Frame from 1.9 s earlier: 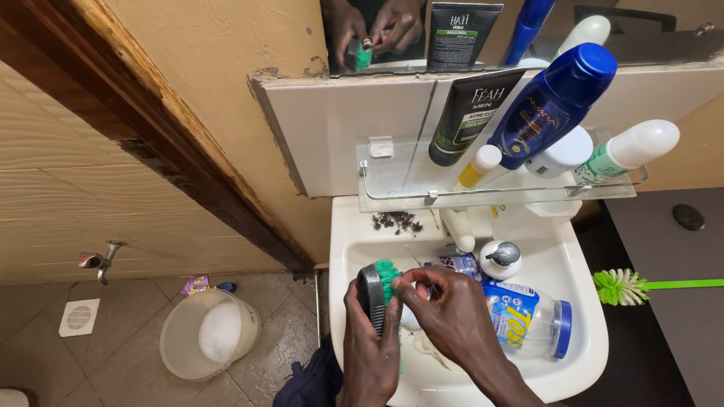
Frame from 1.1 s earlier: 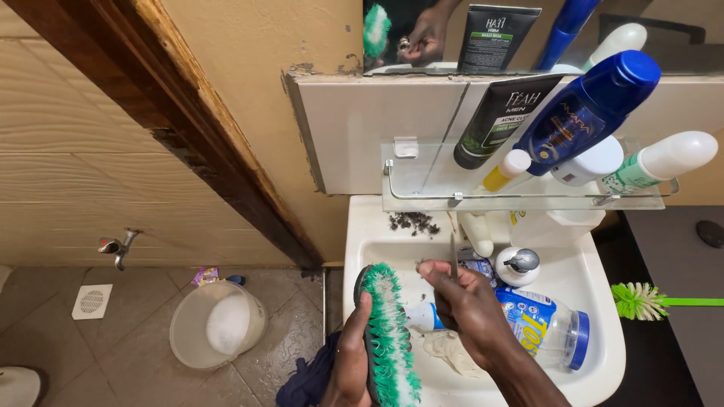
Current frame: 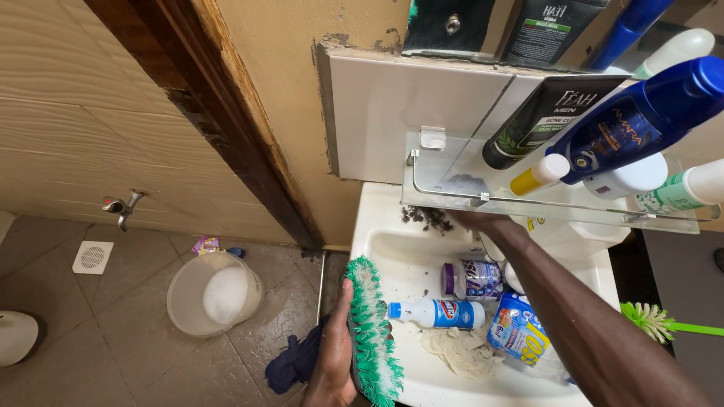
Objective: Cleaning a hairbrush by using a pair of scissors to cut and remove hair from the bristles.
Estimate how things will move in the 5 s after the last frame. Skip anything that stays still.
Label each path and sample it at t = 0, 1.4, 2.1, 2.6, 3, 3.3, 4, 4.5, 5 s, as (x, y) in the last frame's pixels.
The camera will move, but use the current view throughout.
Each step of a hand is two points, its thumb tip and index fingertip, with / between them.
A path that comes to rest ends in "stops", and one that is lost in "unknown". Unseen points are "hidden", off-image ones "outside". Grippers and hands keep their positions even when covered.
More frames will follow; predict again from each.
green and white bristled brush: (372, 331) (388, 324) (406, 333) (397, 337) (393, 333) (395, 338) stops
orange-handled scissor blade: hidden (411, 311) hidden hidden (416, 304) (419, 305) (426, 310) (440, 281) (441, 277)
left hand: (344, 282)/(379, 297) (355, 272)/(389, 276) (391, 292)/(403, 290) (376, 296)/(401, 287) (371, 291)/(389, 280) (390, 298)/(399, 284) (379, 294)/(386, 272) (394, 301)/(401, 281) (398, 302)/(395, 278)
right hand: (442, 196)/(450, 199) (420, 321)/(404, 297) (418, 296)/(415, 290) (414, 293)/(408, 305) (423, 305)/(421, 320) (412, 301)/(422, 324) (434, 314)/(434, 314) (420, 301)/(425, 287) (423, 292)/(425, 287)

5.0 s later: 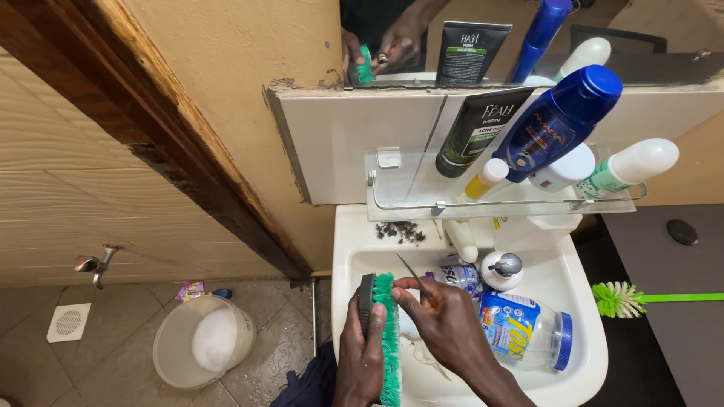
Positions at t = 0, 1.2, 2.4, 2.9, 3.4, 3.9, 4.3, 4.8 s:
green and white bristled brush: (385, 339) (375, 343) (370, 337) (387, 343) (385, 344) (386, 345) (383, 347) (385, 353)
orange-handled scissor blade: (415, 277) hidden hidden hidden (400, 307) (399, 305) (399, 303) (408, 305)
left hand: (377, 306)/(375, 285) (350, 308)/(364, 294) (340, 295)/(365, 283) (369, 303)/(375, 288) (375, 302)/(375, 285) (366, 302)/(395, 306) (362, 305)/(397, 331) (373, 307)/(403, 336)
right hand: (399, 293)/(402, 289) (410, 239)/(413, 236) (386, 308)/(387, 306) (391, 299)/(396, 313) (403, 310)/(419, 332) (400, 305)/(422, 346) (404, 304)/(415, 347) (413, 313)/(417, 342)

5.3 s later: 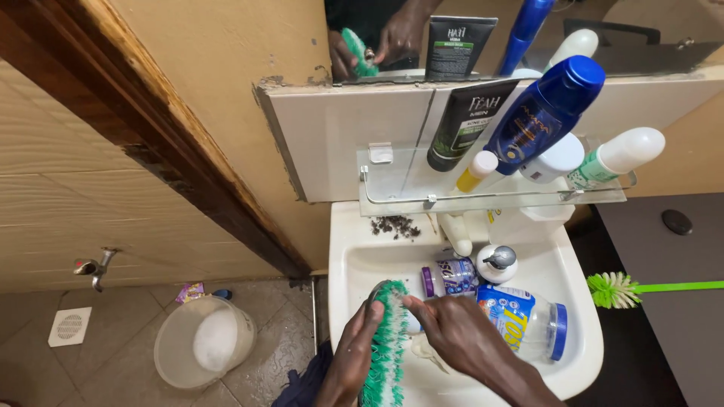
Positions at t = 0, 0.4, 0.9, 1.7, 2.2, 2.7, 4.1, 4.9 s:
green and white bristled brush: (385, 346) (382, 344) (386, 338) (387, 332) (387, 335) (387, 333) (366, 332) (375, 338)
orange-handled scissor blade: (402, 298) (396, 283) (403, 295) (410, 274) (422, 267) (418, 278) (426, 279) hidden
left hand: (376, 303)/(394, 290) (366, 303)/(400, 314) (374, 294)/(396, 285) (388, 294)/(381, 274) (378, 296)/(392, 283) (384, 294)/(377, 277) (351, 295)/(365, 275) (387, 309)/(385, 284)
right hand: (410, 300)/(437, 332) (406, 290)/(427, 329) (410, 296)/(436, 334) (406, 289)/(410, 281) (407, 277)/(406, 293) (400, 289)/(403, 283) (408, 294)/(413, 305) (402, 299)/(413, 328)

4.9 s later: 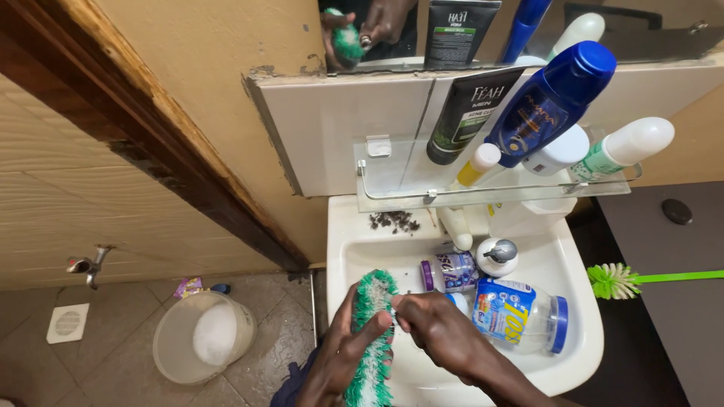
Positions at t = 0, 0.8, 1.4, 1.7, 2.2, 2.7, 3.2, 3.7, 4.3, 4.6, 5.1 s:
green and white bristled brush: (372, 340) (370, 337) (379, 337) (374, 335) (375, 341) (371, 342) (383, 325) (374, 323) (370, 331) (377, 326) (378, 319)
orange-handled scissor blade: hidden (409, 292) (394, 292) (411, 299) (412, 303) (428, 314) (420, 311) (412, 308) (434, 313) (423, 297) (423, 305)
left hand: (385, 312)/(383, 284) (343, 285)/(391, 305) (362, 292)/(409, 326) (350, 293)/(396, 285) (392, 309)/(401, 307) (376, 319)/(413, 301) (419, 322)/(406, 312) (398, 316)/(378, 299) (402, 341)/(405, 326) (409, 336)/(401, 303) (399, 323)/(369, 282)
right hand: (401, 300)/(412, 329) (428, 298)/(441, 334) (405, 298)/(410, 333) (422, 303)/(440, 340) (418, 305)/(442, 338) (427, 303)/(453, 336) (403, 307)/(413, 321) (416, 308)/(419, 308) (408, 317)/(430, 325) (417, 309)/(441, 319) (419, 305)/(439, 317)

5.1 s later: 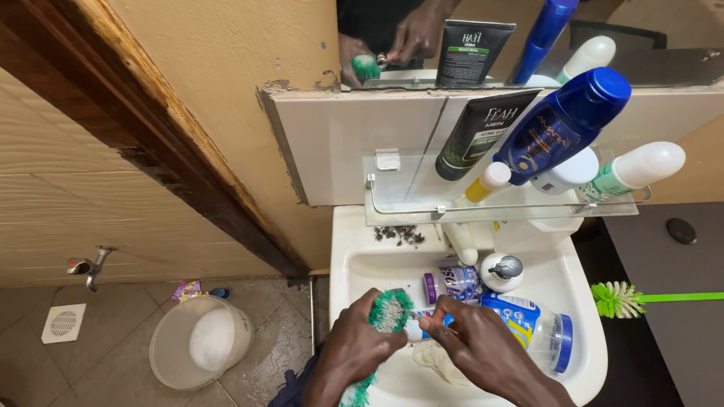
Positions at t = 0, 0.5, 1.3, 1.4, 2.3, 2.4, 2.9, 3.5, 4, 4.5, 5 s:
green and white bristled brush: (381, 332) (388, 341) (394, 334) (397, 334) (398, 328) (389, 329) (398, 335) (400, 351) (397, 331) (390, 335) (403, 323)
orange-handled scissor blade: (428, 320) (444, 330) (436, 319) (437, 319) (437, 332) (439, 322) (424, 323) (443, 291) (435, 292) (465, 286) (438, 301)
left hand: (403, 338)/(373, 294) (416, 351)/(412, 327) (401, 356)/(402, 325) (402, 359)/(404, 328) (408, 347)/(388, 316) (402, 344)/(380, 319) (411, 346)/(389, 314) (428, 338)/(426, 326) (413, 336)/(393, 314) (411, 328)/(389, 306) (425, 319)/(388, 303)
right hand: (424, 320)/(443, 332) (419, 329)/(439, 336) (442, 330)/(432, 313) (443, 332)/(430, 311) (444, 335)/(439, 352) (444, 331)/(437, 350) (421, 324)/(428, 341) (450, 301)/(434, 310) (422, 301)/(428, 303) (446, 293)/(438, 307) (422, 301)/(422, 286)

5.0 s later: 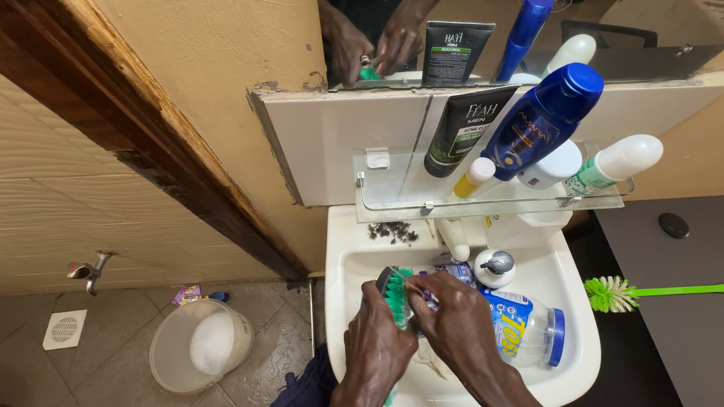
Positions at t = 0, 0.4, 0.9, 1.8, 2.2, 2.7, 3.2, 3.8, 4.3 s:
green and white bristled brush: (395, 317) (397, 328) (396, 322) (393, 325) (395, 310) (400, 322) (396, 325) (403, 331) (399, 331)
orange-handled scissor blade: (429, 294) (430, 270) (433, 290) (431, 275) (435, 266) (457, 263) (435, 275) (460, 305) (451, 280)
left hand: (417, 312)/(381, 297) (418, 314)/(382, 294) (419, 313)/(383, 287) (420, 317)/(389, 281) (417, 317)/(382, 272) (432, 321)/(405, 277) (423, 323)/(406, 281) (429, 339)/(421, 279) (422, 343)/(406, 290)
right hand: (413, 294)/(413, 280) (419, 279)/(414, 286) (412, 291)/(417, 275) (413, 283)/(418, 276) (422, 278)/(422, 268) (439, 267)/(437, 290) (416, 289)/(415, 282) (461, 284)/(460, 299) (426, 294)/(424, 294)

